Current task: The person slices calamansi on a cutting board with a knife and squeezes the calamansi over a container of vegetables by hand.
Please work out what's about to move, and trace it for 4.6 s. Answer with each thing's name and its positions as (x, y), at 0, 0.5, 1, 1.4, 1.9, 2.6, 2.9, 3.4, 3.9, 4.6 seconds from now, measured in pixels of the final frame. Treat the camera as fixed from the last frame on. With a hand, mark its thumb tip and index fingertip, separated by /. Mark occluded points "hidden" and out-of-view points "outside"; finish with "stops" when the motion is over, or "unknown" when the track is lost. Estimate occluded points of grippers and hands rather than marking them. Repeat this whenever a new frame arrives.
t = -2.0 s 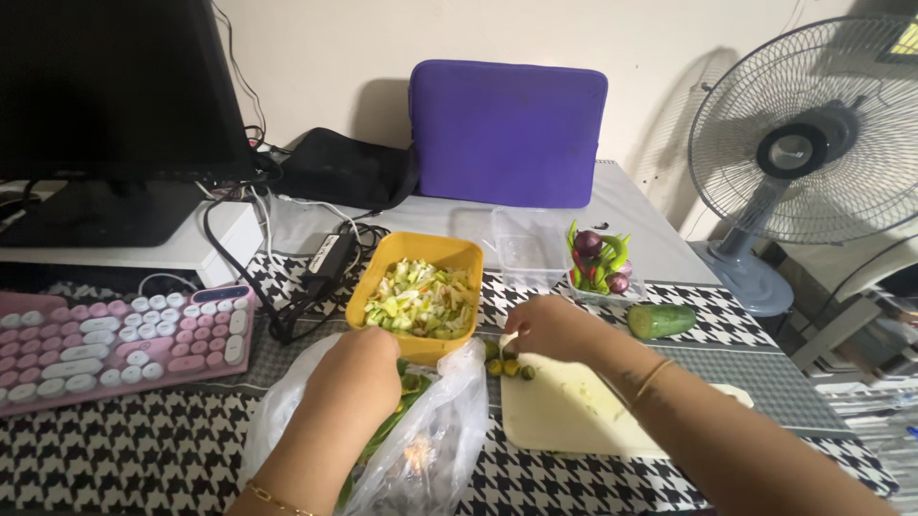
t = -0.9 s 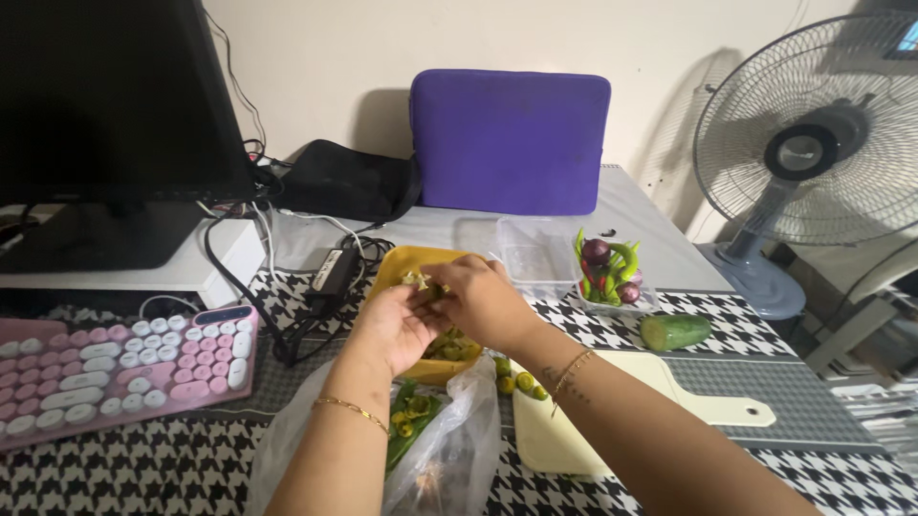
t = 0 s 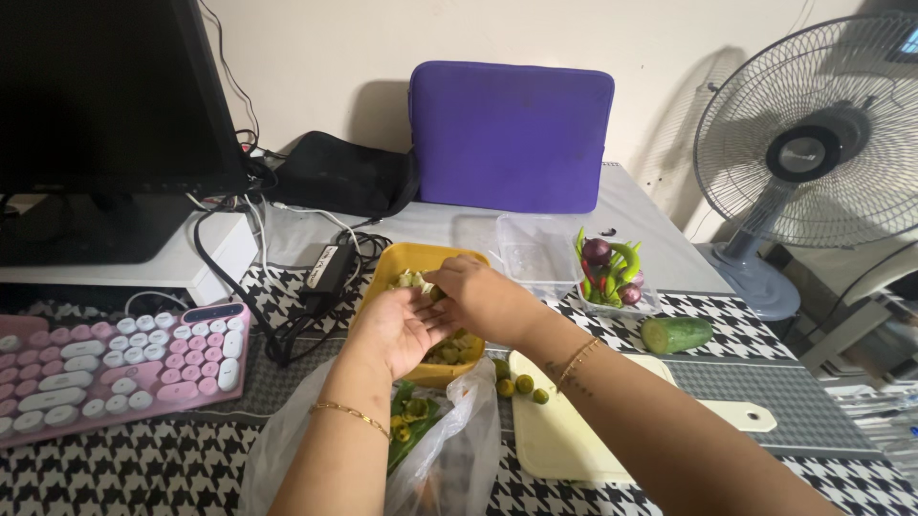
green calamansi half: (435, 292) (421, 296) (420, 287) (419, 279) (415, 277) (420, 280) (424, 271) (414, 258) (418, 259) (424, 259)
left hand: (416, 289)/(437, 287) (410, 290)/(427, 286) (409, 292)/(417, 291) (408, 284)/(423, 281) (405, 277)/(420, 276) (407, 276)/(414, 277) (401, 270)/(414, 275) (392, 243)/(412, 248) (400, 253)/(416, 253) (401, 266)/(418, 268)
right hand: (447, 312)/(432, 284) (430, 312)/(427, 296) (412, 288)/(433, 291) (422, 281)/(420, 268) (425, 289)/(414, 267) (424, 288)/(427, 283) (426, 276)/(425, 268) (421, 270)/(412, 251) (408, 278)/(413, 272) (424, 267)/(421, 255)

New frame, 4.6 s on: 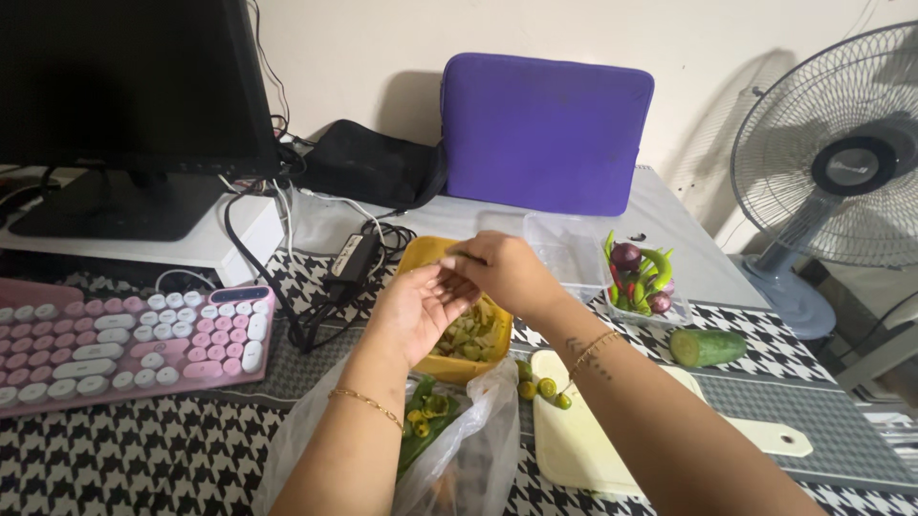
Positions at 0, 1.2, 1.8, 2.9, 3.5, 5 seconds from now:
right hand: (457, 268)/(454, 256) (453, 276)/(455, 262) (458, 278)/(459, 269) (450, 278)/(462, 281) (455, 282)/(448, 261) (460, 274)/(453, 257)

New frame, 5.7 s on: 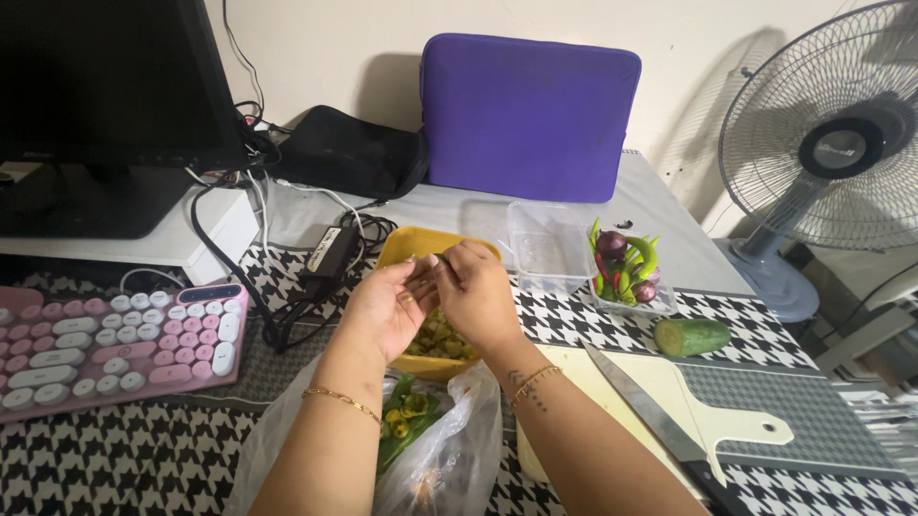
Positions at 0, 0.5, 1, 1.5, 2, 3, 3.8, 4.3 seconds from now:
green calamansi half: (439, 259) (431, 260) (437, 270) (446, 263) (445, 267) hidden hidden (436, 292)
left hand: (410, 260)/(426, 262) (410, 262)/(425, 262) (410, 265)/(426, 264) (410, 265)/(426, 265) (414, 268)/(427, 270) (410, 268)/(431, 267) (406, 265)/(422, 259) (438, 272)/(453, 275)
right hand: (438, 263)/(450, 273) (438, 267)/(428, 246) (440, 273)/(431, 259) (443, 269)/(441, 248) (440, 269)/(444, 265) (439, 274)/(440, 249) (417, 262)/(424, 254) (503, 278)/(507, 279)

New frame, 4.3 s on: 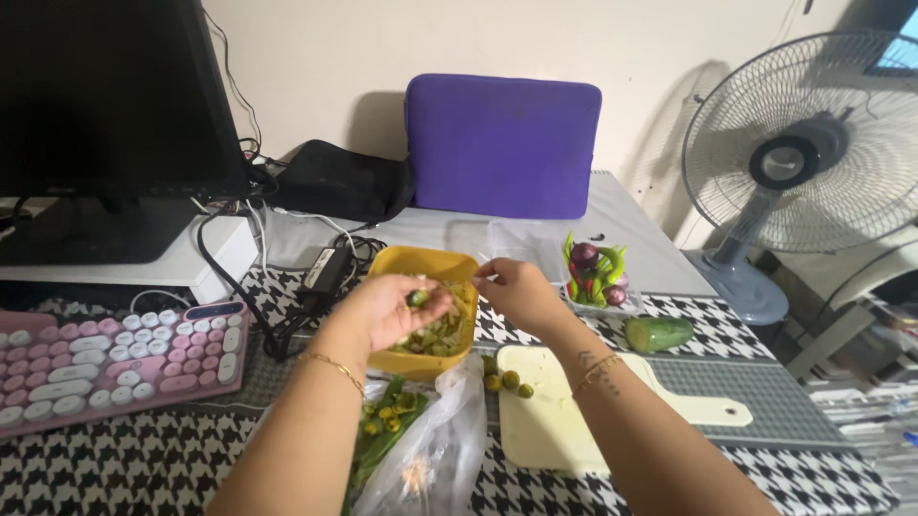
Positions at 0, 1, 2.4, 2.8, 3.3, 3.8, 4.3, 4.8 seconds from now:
green calamansi half: (489, 364) (498, 359) (443, 277) (423, 277) (413, 280) (414, 281) (427, 254) (418, 274)
left hand: (420, 279)/(433, 282) (377, 391)/(382, 388) (409, 280)/(432, 278) (397, 277)/(415, 278) (402, 283)/(408, 283) (407, 287)/(407, 287) (401, 284)/(421, 283) (396, 283)/(412, 282)
right hand: (477, 282)/(481, 283) (504, 368)/(497, 349) (444, 291)/(441, 262) (434, 290)/(421, 269) (413, 290)/(420, 284) (412, 288)/(422, 284) (422, 255)/(413, 250) (420, 292)/(416, 264)

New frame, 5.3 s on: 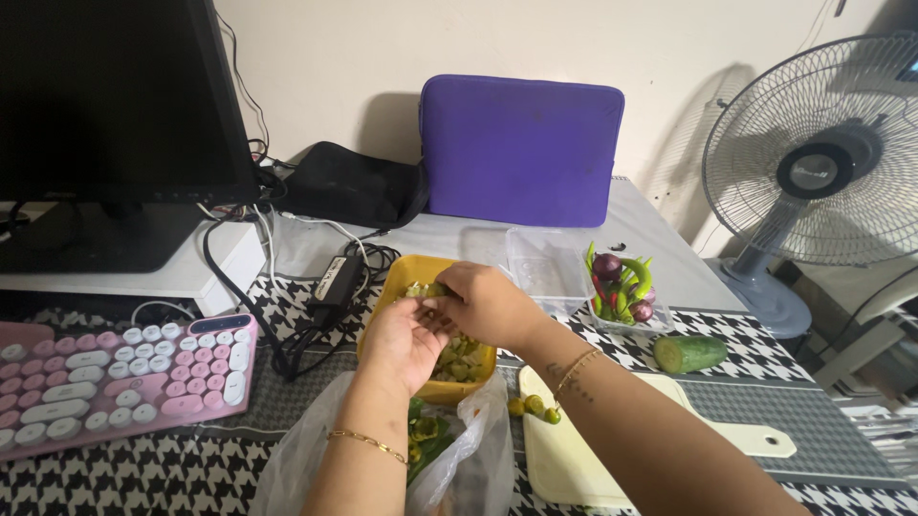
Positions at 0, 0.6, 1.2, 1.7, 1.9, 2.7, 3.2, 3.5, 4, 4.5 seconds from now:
right hand: (436, 305)/(442, 290) (414, 301)/(447, 311) (427, 305)/(447, 313) (420, 308)/(441, 315) (422, 311)/(441, 317) (435, 304)/(437, 280) (433, 306)/(443, 303) (427, 303)/(447, 308) (429, 298)/(458, 308) (416, 298)/(426, 279)

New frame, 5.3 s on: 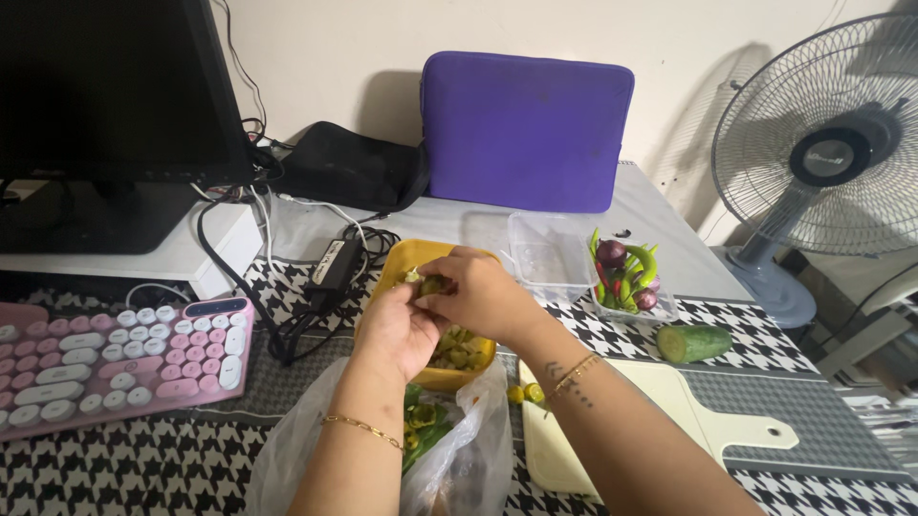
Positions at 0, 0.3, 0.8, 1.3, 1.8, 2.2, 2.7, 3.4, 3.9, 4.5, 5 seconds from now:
green calamansi half: (432, 284) (430, 280) (432, 280) (428, 276) (450, 265) (449, 267) (460, 263) (449, 277) (448, 283) (445, 279) (432, 278)
right hand: (428, 302)/(424, 272) (422, 302)/(429, 264) (418, 291)/(438, 281) (421, 279)/(437, 282) (438, 272)/(441, 251) (437, 279)/(446, 250) (447, 270)/(450, 261) (436, 282)/(448, 273) (435, 287)/(453, 292) (433, 288)/(446, 275) (441, 275)/(437, 267)

